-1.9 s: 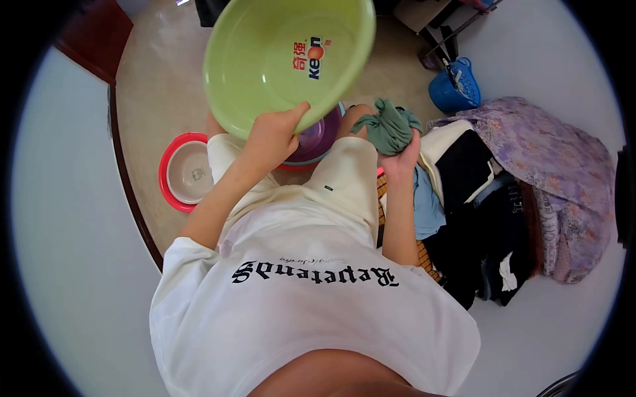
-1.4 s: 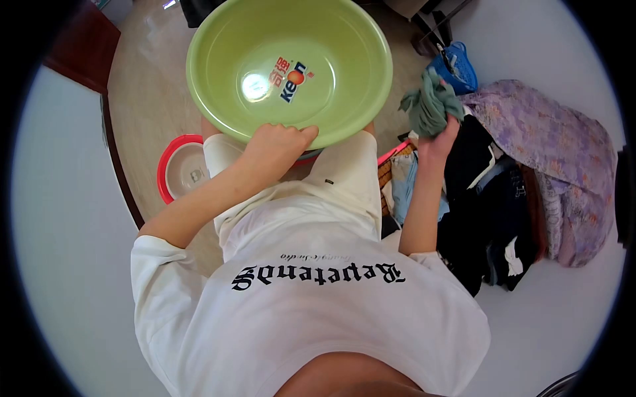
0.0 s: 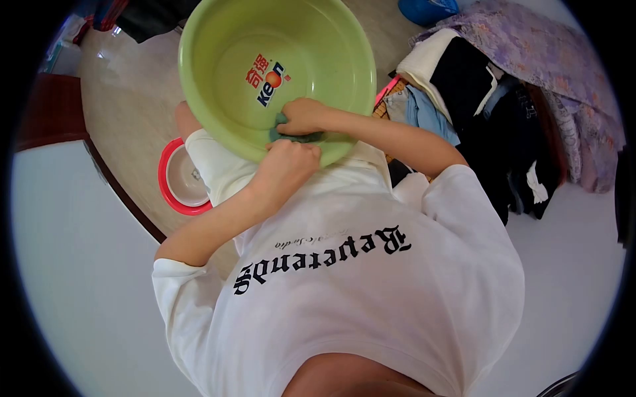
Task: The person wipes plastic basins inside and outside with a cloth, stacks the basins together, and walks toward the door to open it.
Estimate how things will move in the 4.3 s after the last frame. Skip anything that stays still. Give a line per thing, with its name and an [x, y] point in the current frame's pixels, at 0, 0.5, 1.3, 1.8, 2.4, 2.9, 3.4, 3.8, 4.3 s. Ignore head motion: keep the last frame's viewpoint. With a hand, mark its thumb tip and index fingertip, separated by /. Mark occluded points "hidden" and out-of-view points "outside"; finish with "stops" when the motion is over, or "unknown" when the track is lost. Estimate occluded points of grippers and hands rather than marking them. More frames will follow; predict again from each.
green plastic basin: [277, 75] [260, 77] [142, 72] [148, 90] [131, 117] [136, 126] [148, 112] [167, 76] [209, 56]
green cloth: [290, 131] [321, 69] [286, 68] [289, 96] [294, 92] stops
red basin with nested beige owl basin: [188, 177] [188, 177] [188, 177] [188, 177] [188, 177] [188, 177] [183, 185] [162, 199] [106, 147]
left hand: [294, 162]/[298, 156] [276, 151]/[284, 141] [155, 96]/[152, 79] [161, 111]/[158, 98] [150, 128]/[150, 118] [197, 199]/[204, 205] [205, 194]/[206, 195] [185, 220]/[187, 220] [125, 191]/[127, 190]
right hand: [285, 128]/[295, 120] [325, 40]/[301, 52] [269, 50]/[269, 54] [275, 78]/[282, 74] [148, 94]/[153, 94] [151, 108]/[154, 100] [163, 94]/[167, 87] [193, 62]/[196, 57] [249, 57]/[253, 49]

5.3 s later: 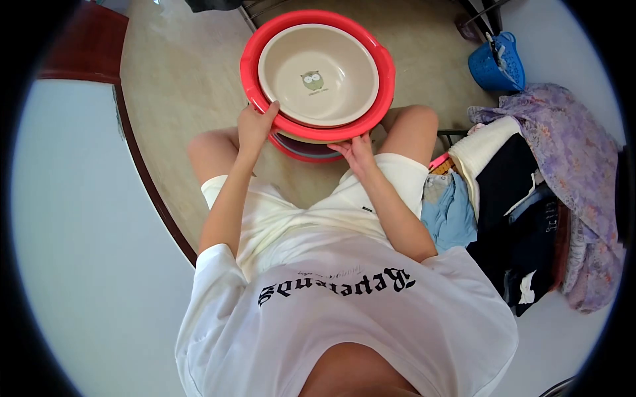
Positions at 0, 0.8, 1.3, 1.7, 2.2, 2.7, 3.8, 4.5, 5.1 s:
green plastic basin: [306, 140] hidden hidden hidden hidden hidden [325, 71] stops
green cloth: hidden hidden hidden hidden hidden [412, 76] [410, 91] [414, 79] [411, 70]
red basin with nested beige owl basin: [318, 75] [308, 56] [316, 37] [337, 36] [332, 37] [303, 37] [295, 51] stops
translucent purple basin: [308, 148] [308, 148] [308, 148] [308, 148] [308, 148] [308, 148] [308, 148] [394, 70] [383, 69]
left hand: [278, 104]/[273, 108] [266, 100]/[267, 93] [280, 61]/[276, 57] [288, 41]/[287, 39] [281, 40]/[281, 39] [260, 33]/[261, 33] [306, 47]/[317, 45] [367, 78]/[374, 77] [384, 57]/[387, 53]
right hand: [350, 126]/[352, 117] [352, 113]/[356, 92] [327, 89]/[332, 76] [330, 86]/[340, 78] [368, 71]/[378, 63] [402, 74]/[413, 66] [403, 81]/[415, 78] [412, 67]/[420, 66] [405, 60]/[406, 63]

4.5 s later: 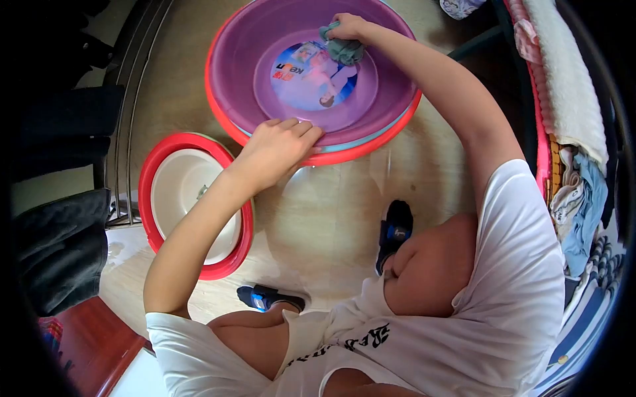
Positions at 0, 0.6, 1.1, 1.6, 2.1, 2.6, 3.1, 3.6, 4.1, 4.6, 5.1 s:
green cloth: [343, 47] [326, 44] [319, 82] hidden hidden hidden [291, 86] [181, 74] [218, 42] [208, 82] [389, 77]
translucent purple basin: [314, 71] [308, 96] [303, 101] [306, 104] [308, 98] [302, 98] [294, 103] [315, 109] [308, 103] [308, 95] [306, 103]
left hand: [310, 151]/[315, 133] [284, 100]/[277, 86] [278, 117]/[260, 103] [279, 126]/[250, 111] [280, 126]/[245, 115] [276, 137]/[243, 126] [283, 129]/[225, 101] [281, 137]/[272, 122] [272, 111]/[279, 108] [276, 150]/[262, 138] [302, 134]/[297, 86]
right hand: [327, 37]/[330, 24] [311, 41]/[315, 43] [299, 95]/[301, 76] [309, 142]/[285, 134] [306, 113]/[307, 112] [300, 116]/[302, 115] [312, 115]/[267, 66] [187, 98]/[170, 74] [202, 51]/[207, 32] [240, 108]/[215, 69] [403, 96]/[375, 74]

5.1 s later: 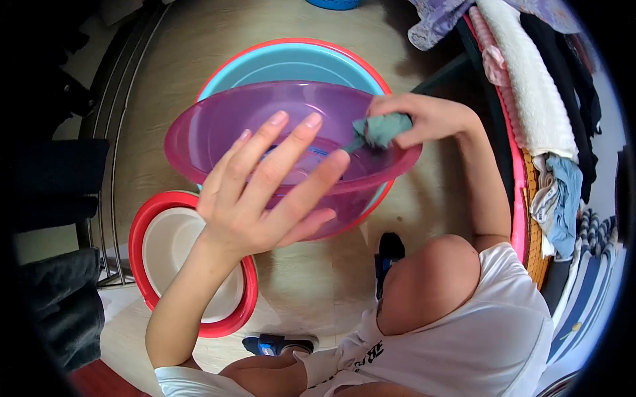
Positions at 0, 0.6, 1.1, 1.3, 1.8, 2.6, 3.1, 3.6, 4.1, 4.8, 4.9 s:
green cloth: [383, 129] [309, 86] [214, 105] [207, 154] [249, 136] [300, 138] [203, 149] [263, 135] [380, 130] [428, 20] [417, 18]
translucent purple basin: [293, 154] [305, 154] [285, 161] [288, 164] [294, 168] [282, 170] [283, 168] [304, 168] [313, 168] [327, 114] [327, 114]
left hand: [325, 201]/[325, 160] [315, 194]/[305, 176] [311, 194]/[305, 179] [312, 198]/[307, 182] [315, 209]/[319, 193] [300, 206]/[306, 207] [299, 205]/[306, 204] [310, 213]/[318, 202] [313, 211]/[308, 198] [220, 85]/[228, 113] [219, 85]/[228, 114]
right hand: [396, 146]/[369, 127] [306, 94]/[299, 74] [210, 118]/[222, 88] [205, 163]/[205, 142] [260, 148]/[246, 152] [285, 142]/[295, 127] [200, 166]/[198, 145] [281, 141]/[267, 144] [378, 132]/[358, 125] [444, 11]/outside [432, 10]/outside

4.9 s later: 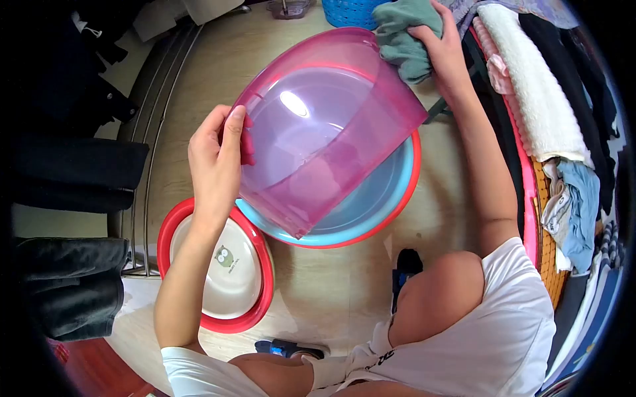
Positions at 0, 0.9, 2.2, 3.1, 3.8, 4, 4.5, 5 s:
green cloth: [407, 37] [259, 169] [265, 36] [237, 146] [303, 196] [334, 206] [313, 161] [320, 54]
translucent purple basin: [325, 129] [287, 194] [272, 153] [306, 130] [296, 137] [295, 138] [296, 121] [312, 131]
left hand: [239, 106]/[247, 129] [239, 118]/[257, 114] [190, 102]/[225, 108] [220, 94]/[250, 98] [239, 99]/[257, 89] [243, 98]/[261, 88] [240, 99]/[257, 91] [262, 106]/[278, 98]
right hand: [417, 27]/[421, 4] [280, 173]/[245, 128] [231, 47]/[242, 35] [267, 197]/[244, 174] [317, 243]/[298, 224] [344, 238]/[324, 225] [330, 174]/[317, 168] [343, 53]/[320, 36]

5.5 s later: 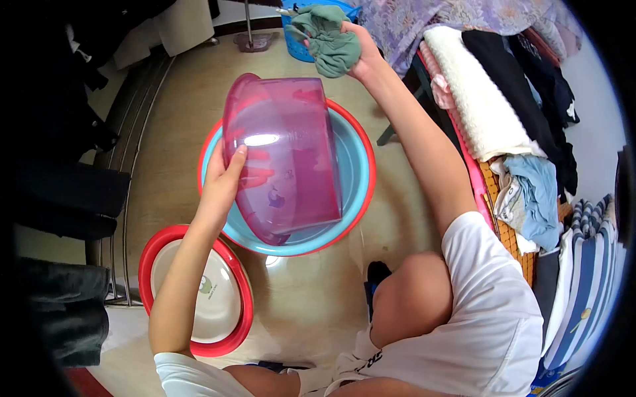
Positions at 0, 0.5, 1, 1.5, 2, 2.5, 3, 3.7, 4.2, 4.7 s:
green cloth: [326, 40] [241, 112] [248, 122] [214, 167] [231, 284] [212, 282] [214, 293] [207, 300] [202, 286] hidden
translucent purple basin: [282, 156] [285, 179] stops
left hand: [246, 145]/[246, 135] [164, 111]/[192, 88] [213, 147]/[207, 130] [190, 204]/[179, 173] [201, 288]/[204, 279] [184, 288]/[187, 286] [186, 315]/[186, 309] [178, 280]/[186, 262] [178, 276]/[181, 258] [228, 221]/[228, 205]
right hand: [333, 26]/[310, 23] [260, 72]/[202, 84] [269, 80]/[227, 91] [234, 110]/[194, 134] [229, 252]/[212, 270] [222, 258]/[220, 268] [236, 269]/[241, 260] [197, 275]/[196, 281] [204, 265]/[193, 272] [329, 3]/outside

